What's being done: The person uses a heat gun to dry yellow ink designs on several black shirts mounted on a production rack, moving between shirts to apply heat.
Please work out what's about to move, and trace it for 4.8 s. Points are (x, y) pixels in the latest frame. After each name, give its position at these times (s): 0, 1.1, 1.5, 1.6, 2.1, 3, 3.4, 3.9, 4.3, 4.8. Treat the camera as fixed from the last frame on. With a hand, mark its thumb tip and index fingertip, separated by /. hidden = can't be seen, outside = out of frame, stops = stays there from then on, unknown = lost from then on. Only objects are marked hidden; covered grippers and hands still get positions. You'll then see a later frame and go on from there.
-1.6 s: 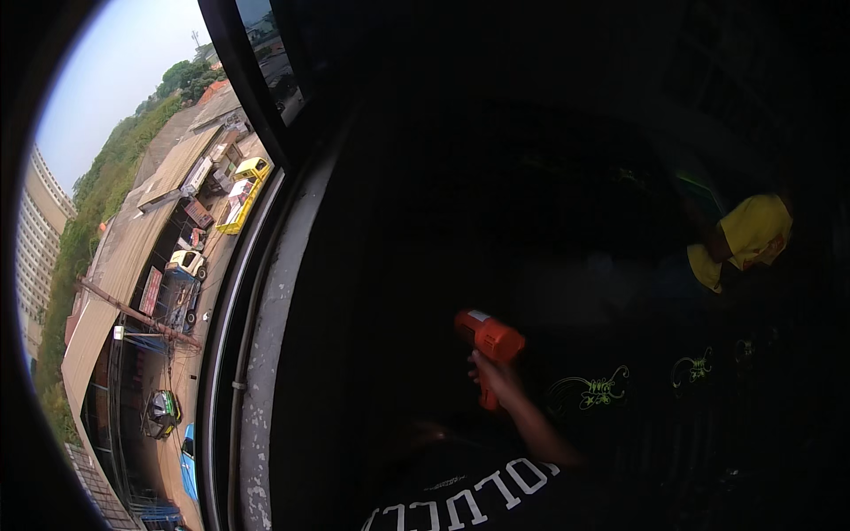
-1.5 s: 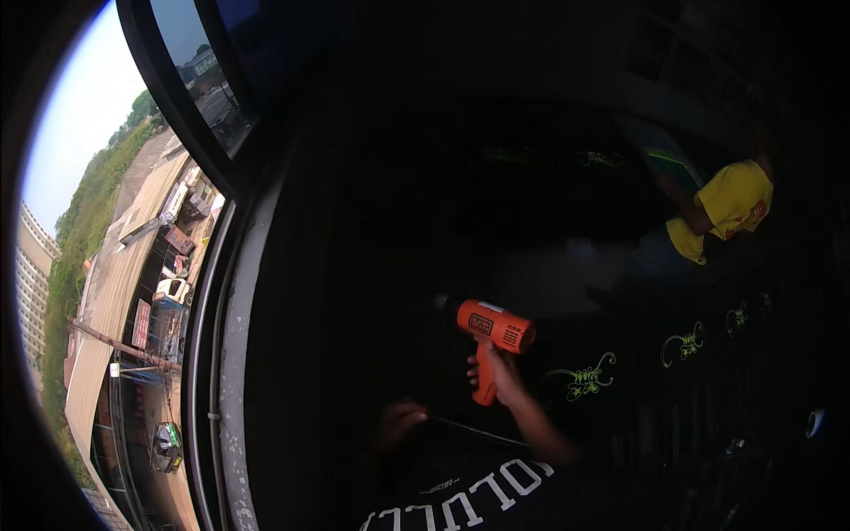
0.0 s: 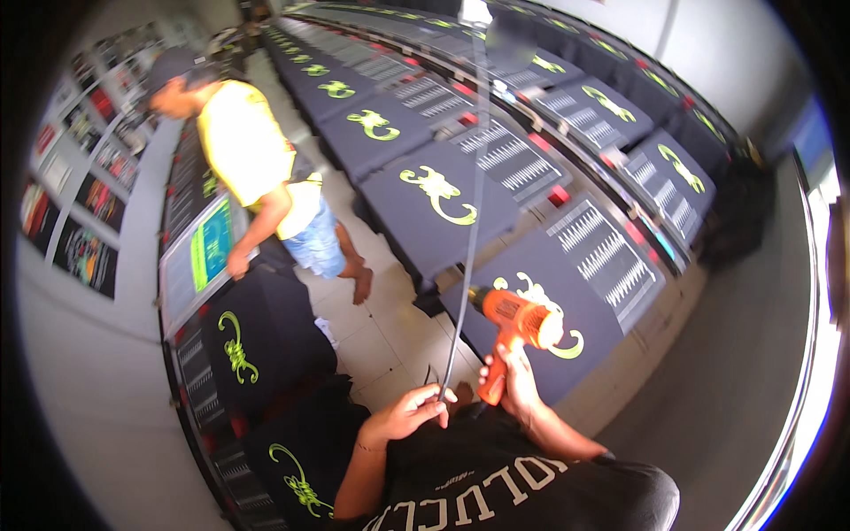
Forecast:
orange heat gun: (514, 328) (617, 342) (613, 351) (611, 353) (607, 360) (607, 328) (613, 335) (610, 347) (604, 353) (592, 348)
black power cord with white plug: (474, 232) (440, 115) (424, 112) (427, 111) (388, 116) (390, 122) (397, 121) (395, 119) (405, 123) (403, 124)
left hand: (443, 412)/(450, 411) (423, 198)/(430, 208) (419, 185)/(427, 192) (417, 182)/(425, 189) (400, 189)/(400, 199) (402, 210)/(396, 214) stops
right hand: (501, 349)/(502, 347) (595, 354)/(596, 356) (591, 358)/(593, 363) (591, 361)/(594, 367) (589, 369)/(598, 371) (593, 339)/(596, 340) (598, 344)/(602, 346) (593, 358)/(598, 357) (587, 362)/(591, 363) (575, 361)/(579, 360)

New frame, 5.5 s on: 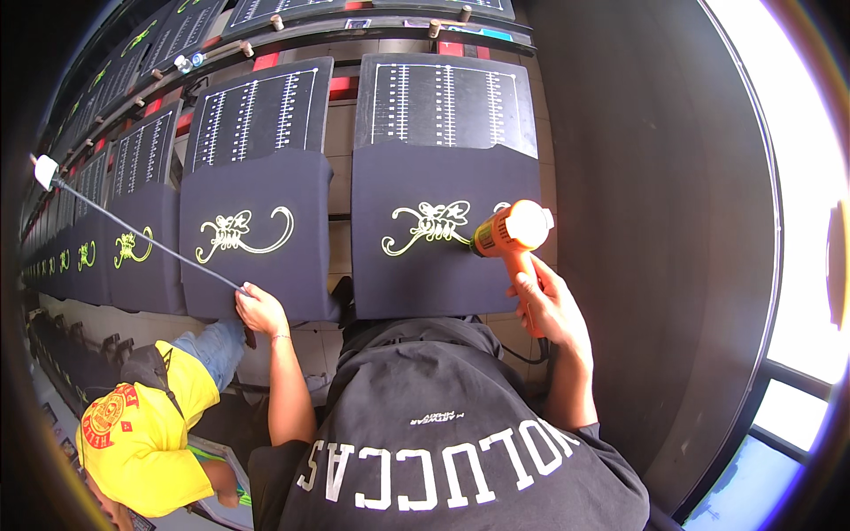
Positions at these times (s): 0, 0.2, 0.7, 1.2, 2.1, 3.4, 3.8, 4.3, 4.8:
orange heat gun: (514, 238) (504, 233) (502, 212) (501, 198) (471, 199) (480, 231) (454, 229) (418, 200) (440, 208)
black power cord with white plug: (143, 236) (145, 229) (144, 235) (142, 231) (144, 215) (138, 228) (145, 219) (143, 226) (146, 219)
right hand: (518, 272)/(514, 256) (508, 269)/(504, 253) (508, 248)/(504, 234) (498, 232)/(497, 221) (467, 233)/(468, 230) (478, 270)/(478, 263) (455, 266)/(455, 261) (417, 241)/(422, 236) (438, 246)/(442, 243)

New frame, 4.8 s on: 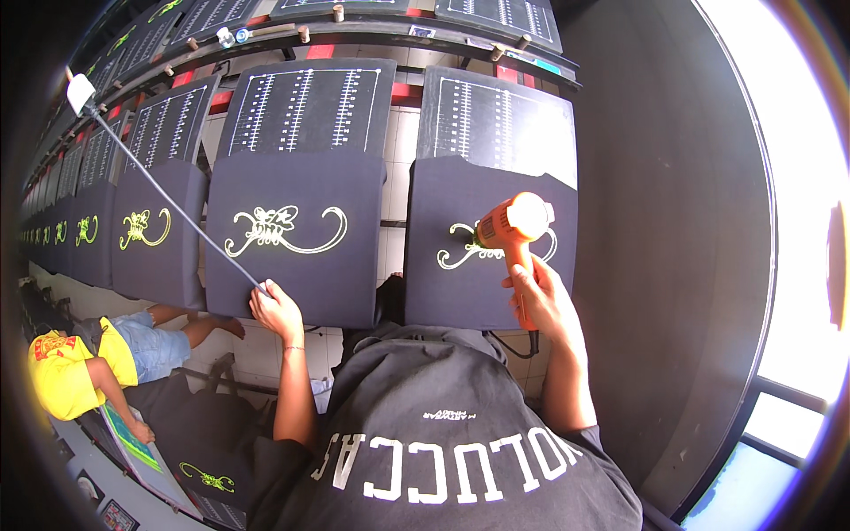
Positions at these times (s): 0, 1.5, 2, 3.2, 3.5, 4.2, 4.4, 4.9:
orange heat gun: (514, 231) (486, 263) (481, 246) (312, 197) (329, 191) (339, 217) (338, 226) (321, 241)
black power cord with white plug: (170, 200) (170, 193) (159, 196) (108, 201) (112, 189) (104, 194) stops
left hand: (268, 280)/(268, 286) (265, 277)/(261, 282) (258, 288)/(263, 287) (148, 291)/(134, 291) (149, 269)/(136, 273) stops
right hand: (514, 265)/(509, 261) (496, 301)/(490, 290) (491, 283)/(485, 277) (300, 235)/(317, 228) (316, 227)/(332, 222) (328, 253)/(341, 248) (326, 264)/(339, 256) (310, 280)/(327, 268)

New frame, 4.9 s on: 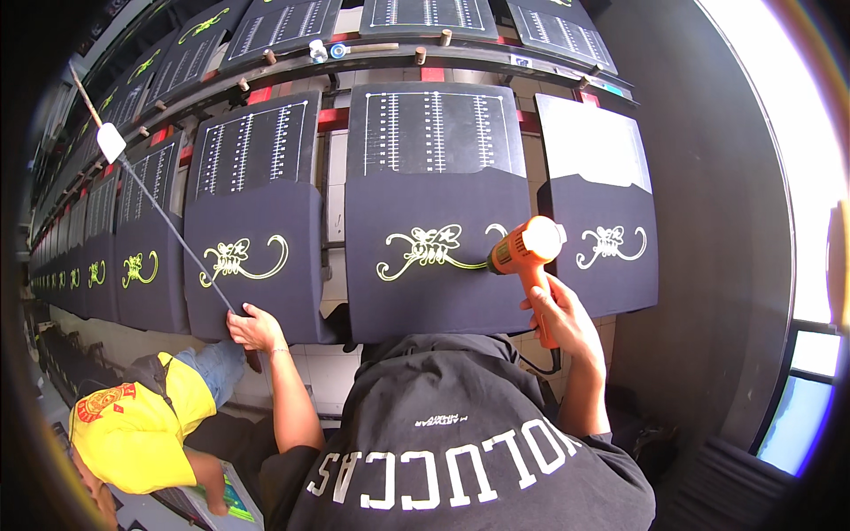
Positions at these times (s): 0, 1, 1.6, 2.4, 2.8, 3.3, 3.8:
orange heat gun: (529, 255) (471, 235) (464, 239) (436, 215) (450, 217) (479, 211) (465, 222)
black power cord with white plug: (171, 227) (178, 228) (180, 222) (190, 219) (184, 225) stops
right hand: (533, 288)/(528, 278) (477, 270)/(475, 267) (469, 275)/(468, 274) (437, 252)/(440, 249) (451, 253)/(453, 250) (478, 242)/(477, 244) (473, 254)/(470, 255)

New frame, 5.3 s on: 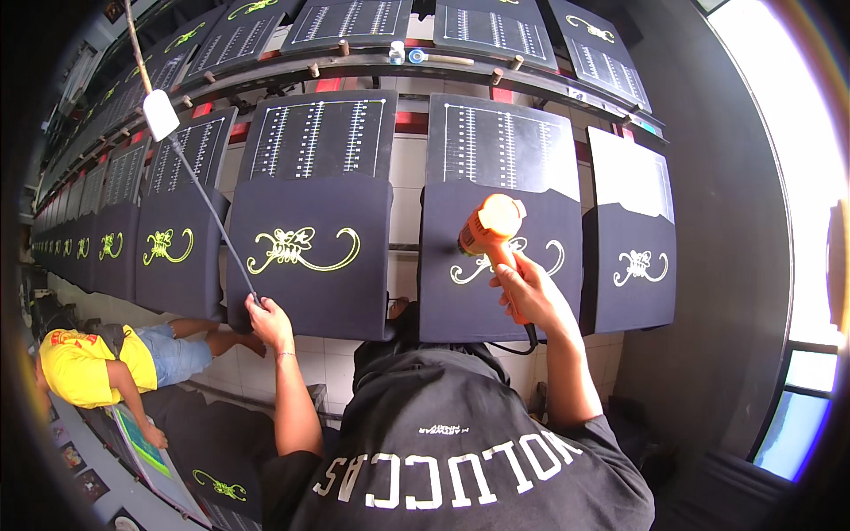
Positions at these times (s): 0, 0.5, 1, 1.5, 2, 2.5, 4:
orange heat gun: (493, 234) (516, 249) (528, 258) (538, 265) (513, 265) (491, 273) (332, 220)
black power cord with white plug: (212, 212) (220, 210) (213, 210) (212, 210) (218, 210) (216, 210) (124, 244)
left hand: (262, 299)/(251, 294) (267, 295)/(262, 297) (266, 293)/(263, 296) (266, 294)/(263, 298) (266, 294)/(262, 298) (267, 293)/(263, 297) (156, 291)/(161, 296)
right hand: (500, 265)/(496, 264) (520, 279)/(515, 274) (528, 289)/(525, 281) (537, 295)/(532, 289) (516, 300)/(511, 295) (498, 308)/(496, 303) (323, 253)/(334, 251)

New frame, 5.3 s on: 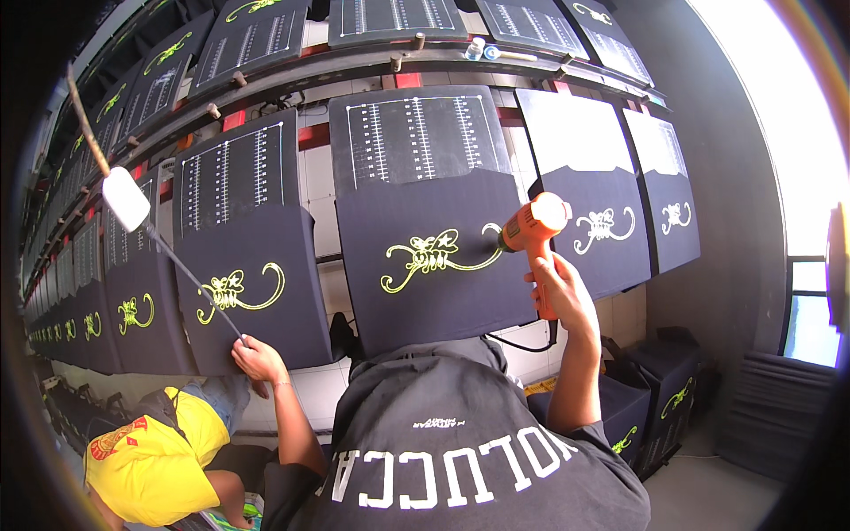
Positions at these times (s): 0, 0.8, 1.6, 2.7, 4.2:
orange heat gun: (535, 232) (528, 254) (494, 258) (473, 227) (452, 232)
black power cord with white plug: (191, 276) (195, 265) (191, 269) (214, 260) (214, 261)
right hand: (538, 258)/(531, 259) (532, 284)/(526, 282) (505, 290)/(498, 285) (483, 255)/(476, 257) (466, 264)/(460, 260)

